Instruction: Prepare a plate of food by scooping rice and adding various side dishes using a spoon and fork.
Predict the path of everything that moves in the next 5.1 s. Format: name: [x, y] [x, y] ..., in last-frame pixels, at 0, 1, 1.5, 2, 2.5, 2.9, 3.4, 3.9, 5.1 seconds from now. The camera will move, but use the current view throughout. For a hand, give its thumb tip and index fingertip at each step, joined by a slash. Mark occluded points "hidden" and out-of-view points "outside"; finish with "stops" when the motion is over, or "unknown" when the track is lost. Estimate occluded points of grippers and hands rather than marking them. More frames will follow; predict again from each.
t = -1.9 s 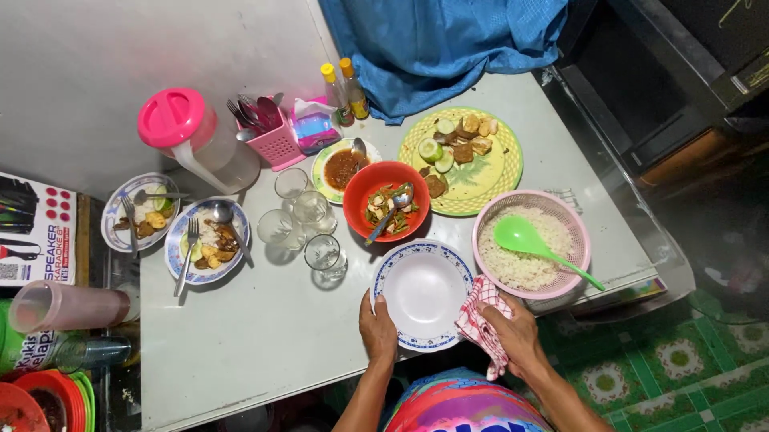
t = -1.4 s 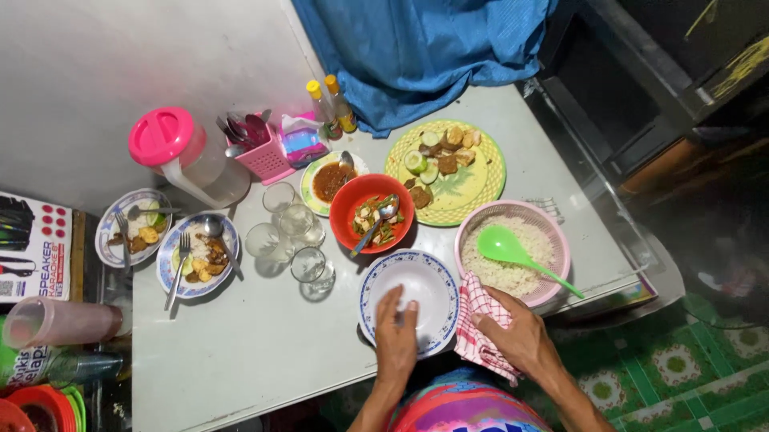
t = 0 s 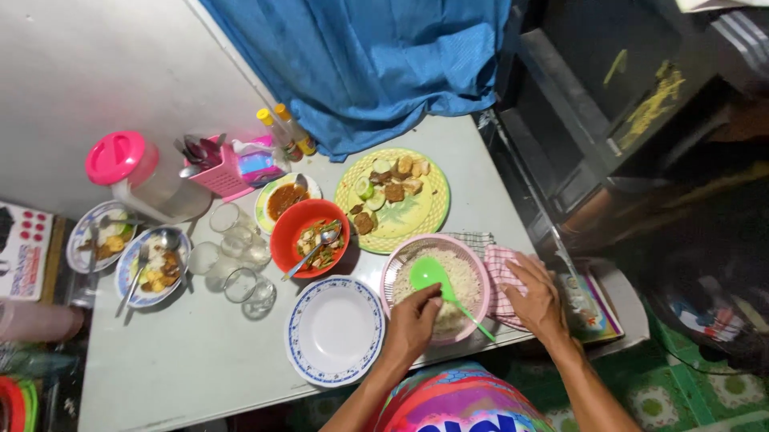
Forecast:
red and white checkered cloth: [505, 283] [519, 289] stops
pink rice basket: [435, 288] [425, 293] [414, 295] [417, 294] stops
green rice paddle: [435, 282] [435, 282] [434, 280] [449, 266] [439, 287] [418, 300] [425, 298] [376, 304] [329, 311]
left hand: [439, 301]/[441, 284] [375, 315]/[378, 296] [363, 297]/[373, 280] [362, 298]/[369, 281] [360, 300]/[368, 284] [354, 299]/[365, 283] [332, 301]/[346, 285] [290, 303]/[311, 286] [271, 308]/[295, 295]
right hand: [504, 287]/[506, 263] [462, 297]/[465, 273] [456, 304]/[450, 288] [474, 291]/[463, 274] [462, 305]/[451, 291] [437, 315]/[427, 302] [447, 318]/[442, 302] [405, 320]/[397, 305] [359, 330]/[337, 318]

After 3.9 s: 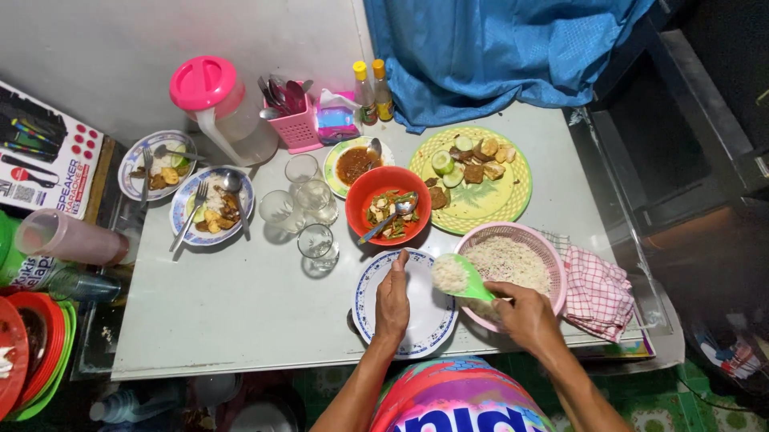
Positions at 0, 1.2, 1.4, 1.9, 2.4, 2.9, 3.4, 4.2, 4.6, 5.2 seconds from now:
green rice paddle: [464, 281] [422, 279] [423, 278] [467, 265] [541, 268] [523, 257] [499, 274] [503, 284] [472, 277] [431, 268]
left hand: [395, 263]/[404, 250] [366, 265]/[380, 257] [365, 267]/[378, 258] [388, 268]/[399, 257] [458, 274]/[462, 262] [465, 274]/[469, 262] [465, 272]/[468, 260] [447, 271]/[454, 260] [410, 265]/[420, 254] [380, 283]/[380, 267]
right hand: [500, 302]/[488, 285] [448, 303]/[428, 288] [451, 305]/[430, 288] [500, 297]/[488, 276] [565, 298]/[559, 281] [556, 287]/[543, 269] [535, 292]/[517, 280] [535, 308]/[524, 288] [511, 302]/[496, 281] [458, 292]/[441, 280]

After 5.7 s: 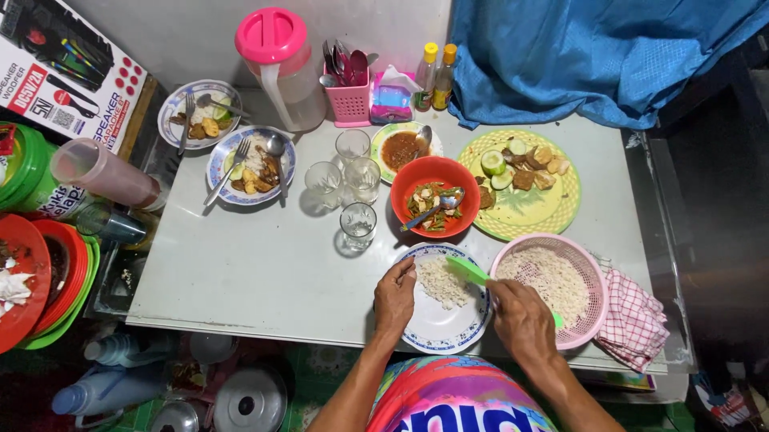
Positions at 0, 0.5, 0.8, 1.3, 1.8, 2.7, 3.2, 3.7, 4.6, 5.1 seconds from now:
green rice paddle: [470, 271] [460, 277] [458, 276] [449, 283] [466, 276] [530, 306] [566, 289] [542, 312] [546, 304] [506, 290]
left hand: [413, 272]/[412, 258] [415, 271]/[414, 258] [410, 268]/[414, 254] [411, 254]/[416, 246] [425, 253]/[429, 244] [503, 302]/[495, 283] [507, 299]/[499, 280] [504, 300]/[497, 281] [476, 273]/[483, 269] [434, 265]/[441, 259]
right hand: [496, 296]/[489, 282] [502, 312]/[481, 288] [492, 312]/[478, 288] [481, 327]/[466, 297] [500, 314]/[487, 289] [562, 332]/[546, 312] [592, 316]/[579, 302] [574, 334]/[555, 320] [575, 336]/[568, 317] [540, 318]/[528, 298]

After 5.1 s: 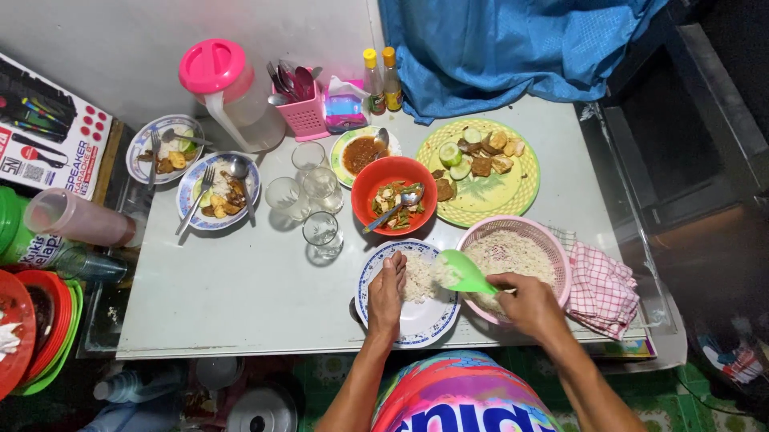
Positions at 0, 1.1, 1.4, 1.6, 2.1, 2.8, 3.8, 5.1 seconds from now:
green rice paddle: [465, 275] [435, 272] [433, 273] [424, 281] [436, 265] [493, 265] [506, 262] [506, 262]
left hand: [386, 260]/[399, 254] [361, 268]/[374, 260] [356, 270]/[371, 262] [357, 270]/[371, 261] [370, 267]/[381, 259] [425, 285]/[428, 280] [398, 270]/[401, 264] [277, 88]/[274, 76]
right hand: [501, 297]/[489, 279] [472, 301]/[446, 280] [461, 296]/[440, 281] [452, 300]/[434, 286] [470, 289]/[454, 274] [527, 299]/[517, 280] [463, 274]/[457, 269] [293, 76]/[298, 61]

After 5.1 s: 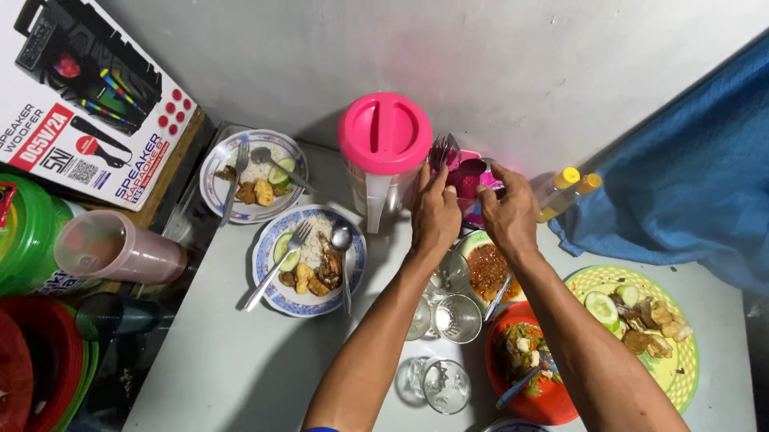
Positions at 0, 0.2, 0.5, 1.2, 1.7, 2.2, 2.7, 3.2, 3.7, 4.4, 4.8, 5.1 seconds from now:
metal spoon: hidden hidden hidden [485, 169] [518, 155] [533, 251] [569, 401] outside outside outside outside outside
metal fork: hidden hidden hidden [459, 147] [502, 145] [533, 231] [578, 369] outside outside outside outside outside
left hand: [450, 188]/[446, 166] [451, 175]/[446, 155] [454, 163]/[439, 149] [466, 164]/[459, 149] [492, 144]/[500, 141] [530, 191]/[517, 153] [576, 344]/[566, 306] outside outside outside outside outside
right hand: [483, 186]/[493, 166] [480, 186]/[477, 168] [468, 189]/[465, 162] [484, 192]/[485, 165] [529, 156]/[521, 154] [557, 211]/[578, 186] [586, 352]/[598, 331] outside outside outside outside outside

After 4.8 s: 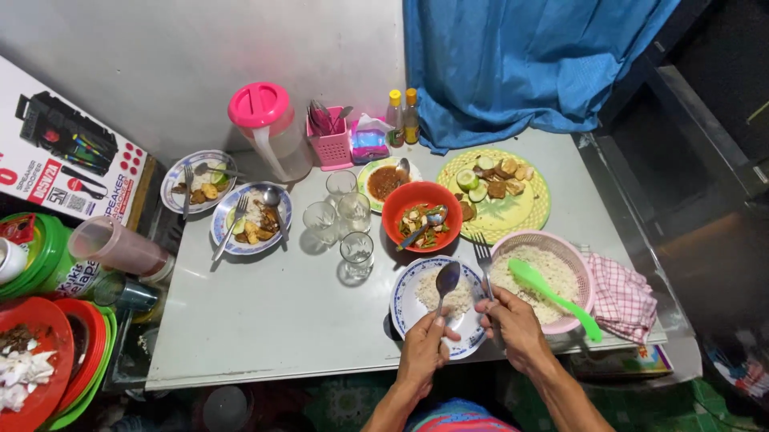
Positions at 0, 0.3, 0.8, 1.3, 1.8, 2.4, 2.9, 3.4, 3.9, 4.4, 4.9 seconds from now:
metal spoon: [443, 293] [479, 265] [506, 240] [561, 196] [581, 194] [534, 168] [510, 167] [497, 174] [515, 183] [518, 215] [476, 283]
metal fork: [485, 269] [485, 249] [520, 253] [500, 247] [510, 224] [479, 175] [476, 173] [484, 168] [485, 179] [478, 210] [425, 288]
cucumber slice: [466, 179] [466, 179] [466, 179] [466, 179] [466, 179] [466, 179] [466, 179] [464, 184] [472, 185] [474, 214] [437, 280]
left hand: [442, 317]/[453, 309] [483, 285]/[496, 282] [517, 257]/[515, 253] [520, 263]/[497, 244] [507, 245]/[498, 237] [488, 194]/[480, 184] [484, 194]/[477, 184] [496, 188]/[489, 180] [494, 205]/[492, 191] [473, 247]/[474, 227] [415, 332]/[417, 308]
right hand: [486, 305]/[477, 290] [497, 284]/[495, 266] [515, 276]/[521, 288] [573, 232]/[562, 227] [582, 219]/[576, 212] [553, 172]/[541, 176] [525, 169]/[516, 171] [509, 175]/[500, 177] [533, 179]/[523, 180] [542, 218]/[532, 219] [500, 283]/[490, 285]

